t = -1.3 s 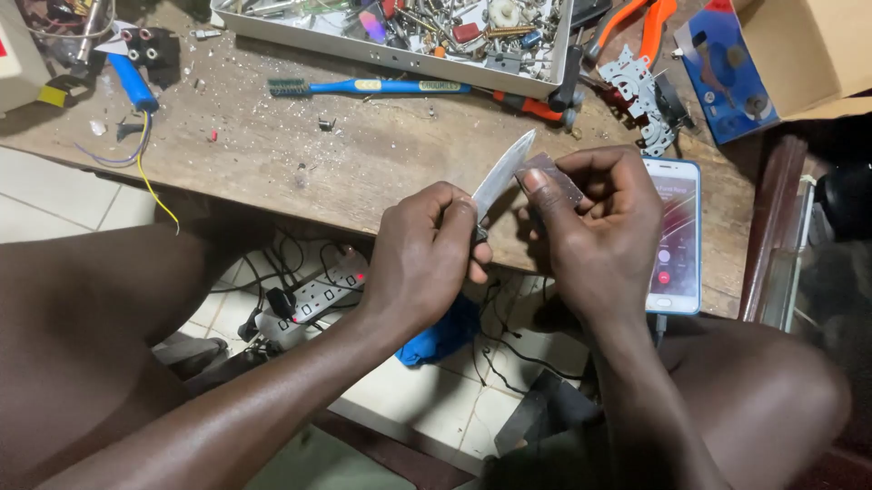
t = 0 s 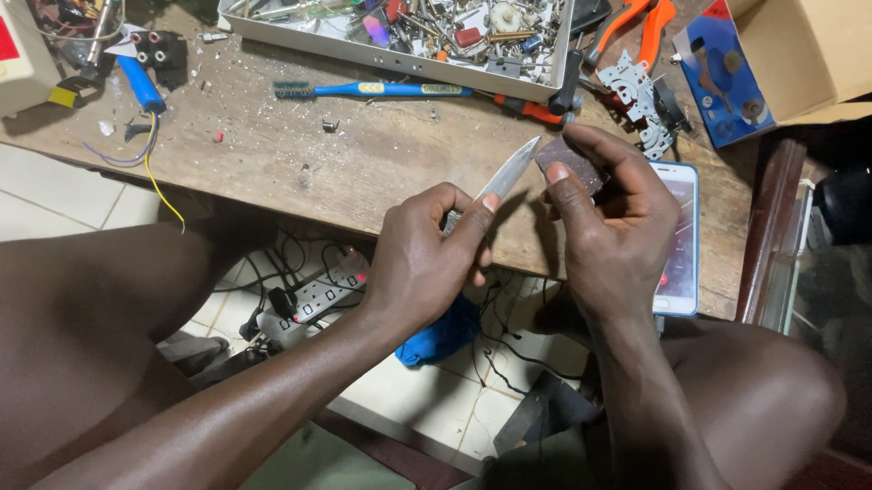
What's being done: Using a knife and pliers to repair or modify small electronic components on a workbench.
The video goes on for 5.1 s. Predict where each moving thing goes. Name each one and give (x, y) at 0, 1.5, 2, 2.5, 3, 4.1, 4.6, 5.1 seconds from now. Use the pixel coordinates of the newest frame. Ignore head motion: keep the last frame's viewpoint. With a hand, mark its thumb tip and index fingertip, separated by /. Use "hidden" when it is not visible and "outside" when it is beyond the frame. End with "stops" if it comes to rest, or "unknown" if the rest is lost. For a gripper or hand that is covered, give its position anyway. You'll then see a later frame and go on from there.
knife with ornate metal handle: (471, 212) (466, 218) (467, 216) (466, 217) (466, 204) (524, 155) (532, 158) (530, 198)
piece of sandpaper with teal backing: (568, 166) (555, 167) (558, 165) (548, 174) (535, 187) hidden hidden hidden
tiny metal electronic component: (330, 127) (330, 127) (330, 127) (330, 127) (330, 127) hidden (337, 130) (434, 115)
left hand: (494, 198)/(481, 237) (475, 217)/(481, 241) (477, 217)/(483, 238) (481, 214)/(482, 238) (472, 204)/(478, 222) (357, 84)/(362, 74) (318, 115)/(324, 112) (421, 122)/(434, 109)
right hand: (555, 168)/(570, 130) (534, 172)/(558, 128) (536, 172)/(561, 130) (529, 180)/(548, 138) (510, 197)/(527, 159) (515, 213)/(523, 178) (522, 210)/(537, 181) (495, 211)/(509, 185)

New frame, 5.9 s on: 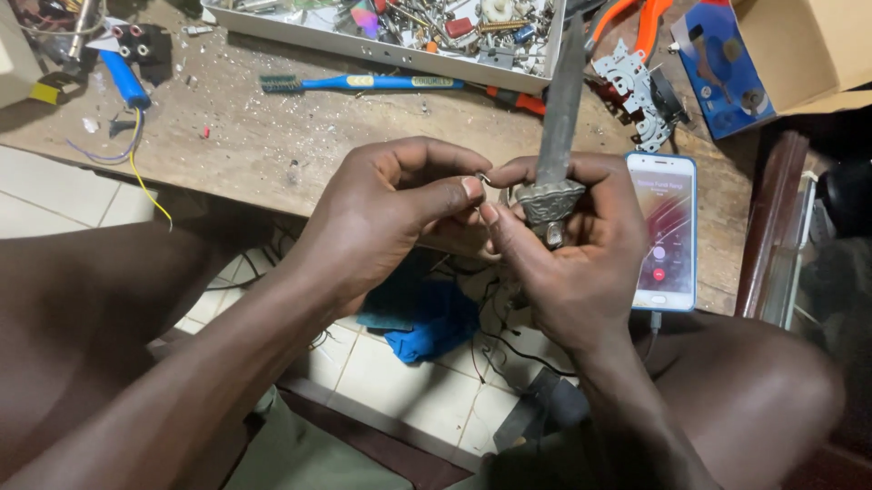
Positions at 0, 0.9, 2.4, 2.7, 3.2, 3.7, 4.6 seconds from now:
knife with ornate metal handle: (552, 184) (553, 182) (550, 181) (537, 187) (533, 188) (546, 148) (438, 158)
tiny metal electronic component: (484, 180) (486, 184) (488, 191) (472, 192) (465, 199) (445, 175) (431, 158)
left hand: (482, 191)/(490, 177) (476, 185)/(480, 162) (485, 189)/(476, 195) (478, 190)/(462, 194) (467, 192)/(444, 201) (442, 168)/(463, 159) (423, 156)/(431, 151)
right hand: (483, 200)/(534, 173) (489, 191)/(532, 169) (488, 200)/(532, 177) (474, 204)/(524, 177) (469, 204)/(516, 173) (529, 190)/(559, 102) (450, 198)/(454, 171)

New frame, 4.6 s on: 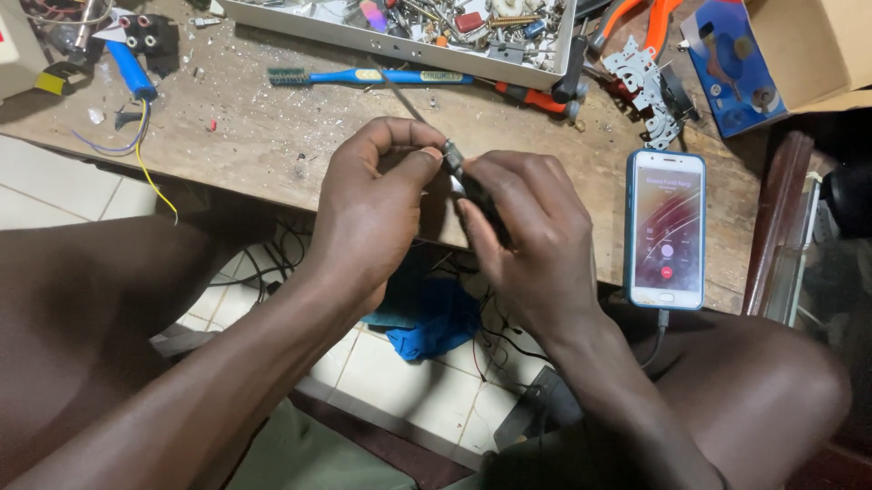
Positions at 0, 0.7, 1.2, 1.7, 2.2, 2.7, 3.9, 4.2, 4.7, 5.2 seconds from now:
knife with ornate metal handle: (451, 154) (434, 155) (433, 166) stops
tiny metal electronic component: (443, 154) (372, 101) (416, 92) (410, 74) (420, 82) (405, 51) (428, 91) (426, 85) (415, 74) (441, 88)
orange-handled pliers: (643, 14) (643, 14) (643, 14) (613, 19) outside (434, 185) (451, 205) (462, 197) (461, 197) (478, 198)
left hand: (434, 152)/(443, 147) (371, 111)/(363, 91) (408, 94)/(405, 80) (398, 78)/(401, 60) (407, 89)/(416, 67) (389, 52)/(408, 26) (428, 82)/(452, 69) (424, 76)/(449, 59) (407, 69)/(418, 45) (432, 93)/(446, 75)
right hand: (462, 195)/(467, 167) (443, 197)/(446, 185) outside/(676, 36) outside outside (490, 199)/(497, 212) (497, 212)/(439, 220) (514, 198)/(458, 219) (519, 212)/(449, 202) (523, 211)/(459, 208)

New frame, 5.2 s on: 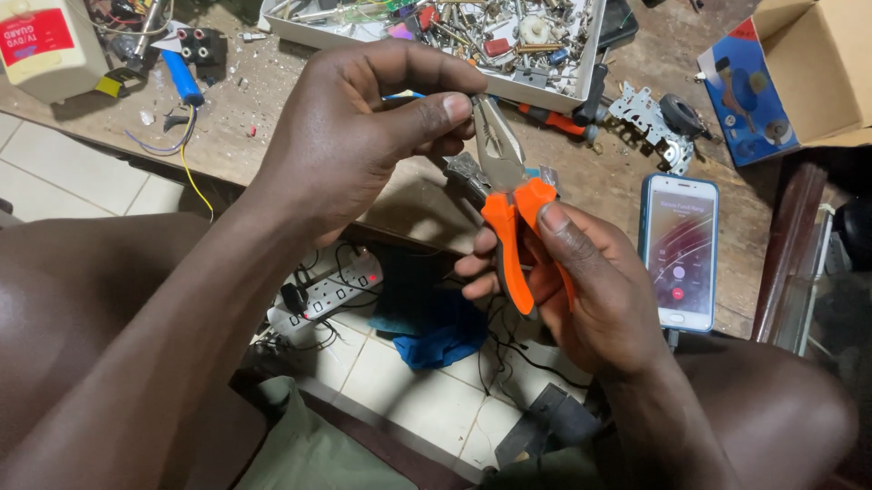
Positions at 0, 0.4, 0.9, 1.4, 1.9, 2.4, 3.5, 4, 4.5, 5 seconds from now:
tiny metal electronic component: (477, 99) (481, 105) (478, 97) (487, 100) (486, 103) (494, 103) (482, 120) (477, 121) (484, 112) (483, 115)
orange-handled pliers: (514, 199) (520, 204) (518, 197) (529, 198) (530, 201) (536, 201) (529, 213) (515, 215) (521, 208) (527, 207)
left hand: (469, 104)/(483, 88) (475, 118)/(481, 92) (470, 100)/(483, 82) (479, 104)/(487, 92) (478, 108)/(486, 96) (485, 110)/(489, 98) (474, 121)/(475, 114) (477, 131)/(469, 123) (476, 119)/(477, 109) (464, 96)/(474, 103)
right hand: (547, 217)/(484, 213) (556, 205)/(492, 219) (560, 207)/(485, 205) (570, 200)/(497, 208) (573, 204)/(498, 215) (582, 209)/(505, 214) (571, 215)/(503, 239) (547, 231)/(487, 234) (557, 222)/(490, 228) (554, 237)/(497, 222)

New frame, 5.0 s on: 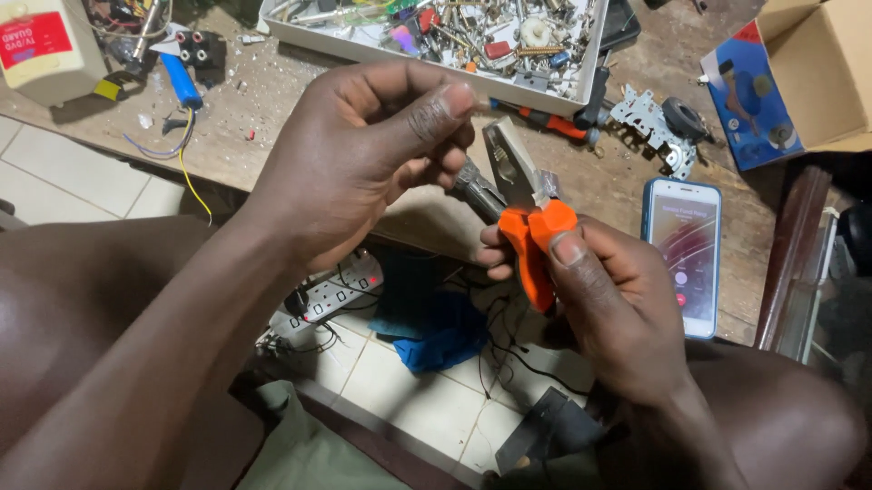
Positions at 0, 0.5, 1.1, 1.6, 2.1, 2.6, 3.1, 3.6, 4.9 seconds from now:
tiny metal electronic component: (486, 121) (485, 124) (486, 125) (487, 127) (497, 116) (486, 111) (512, 120) (506, 133) (499, 123)
orange-handled pliers: (530, 214) (525, 225) (529, 230) (530, 232) (536, 225) (510, 225) (553, 221) (549, 229) (541, 231)
left hand: (466, 101)/(476, 108) (480, 112)/(480, 120) (480, 112)/(474, 132) (484, 113)/(479, 124) (489, 110)/(486, 123) (476, 111)/(481, 126) (501, 134)/(522, 101) (501, 140)/(506, 121) (489, 134)/(494, 121)
right hand: (557, 245)/(499, 227) (569, 244)/(494, 244) (580, 243)/(503, 251) (580, 231)/(494, 258) (585, 225)/(506, 240) (546, 238)/(488, 240) (602, 230)/(519, 232) (601, 230)/(513, 243) (592, 247)/(502, 257)

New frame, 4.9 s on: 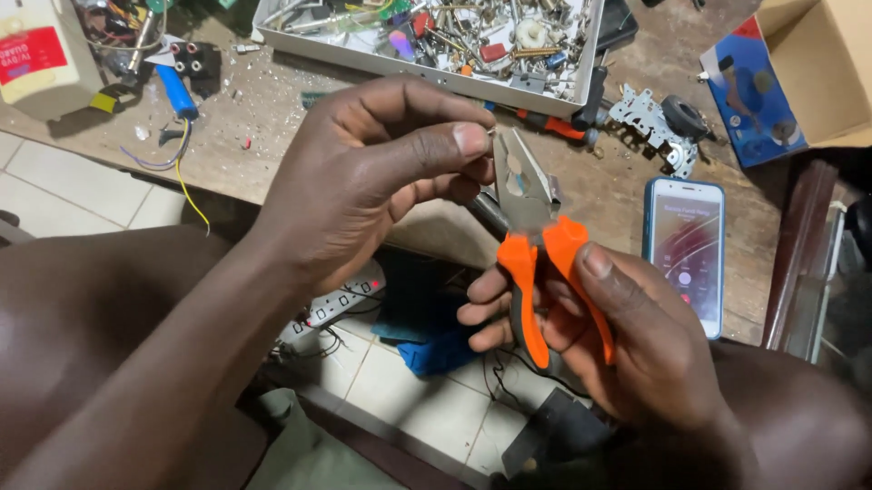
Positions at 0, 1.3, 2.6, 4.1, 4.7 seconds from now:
tiny metal electronic component: (490, 132) (477, 164) (481, 139) (462, 163) (451, 116)
orange-handled pliers: (537, 240) (529, 257) (534, 247) (507, 249) (518, 237)
left hand: (480, 143)/(485, 129) (472, 176)/(485, 160) (468, 149)/(488, 134) (463, 170)/(459, 165) (454, 139)/(450, 110)
right hand: (589, 256)/(498, 266) (575, 273)/(496, 292) (581, 264)/(489, 271) (537, 282)/(477, 266) (552, 264)/(482, 257)

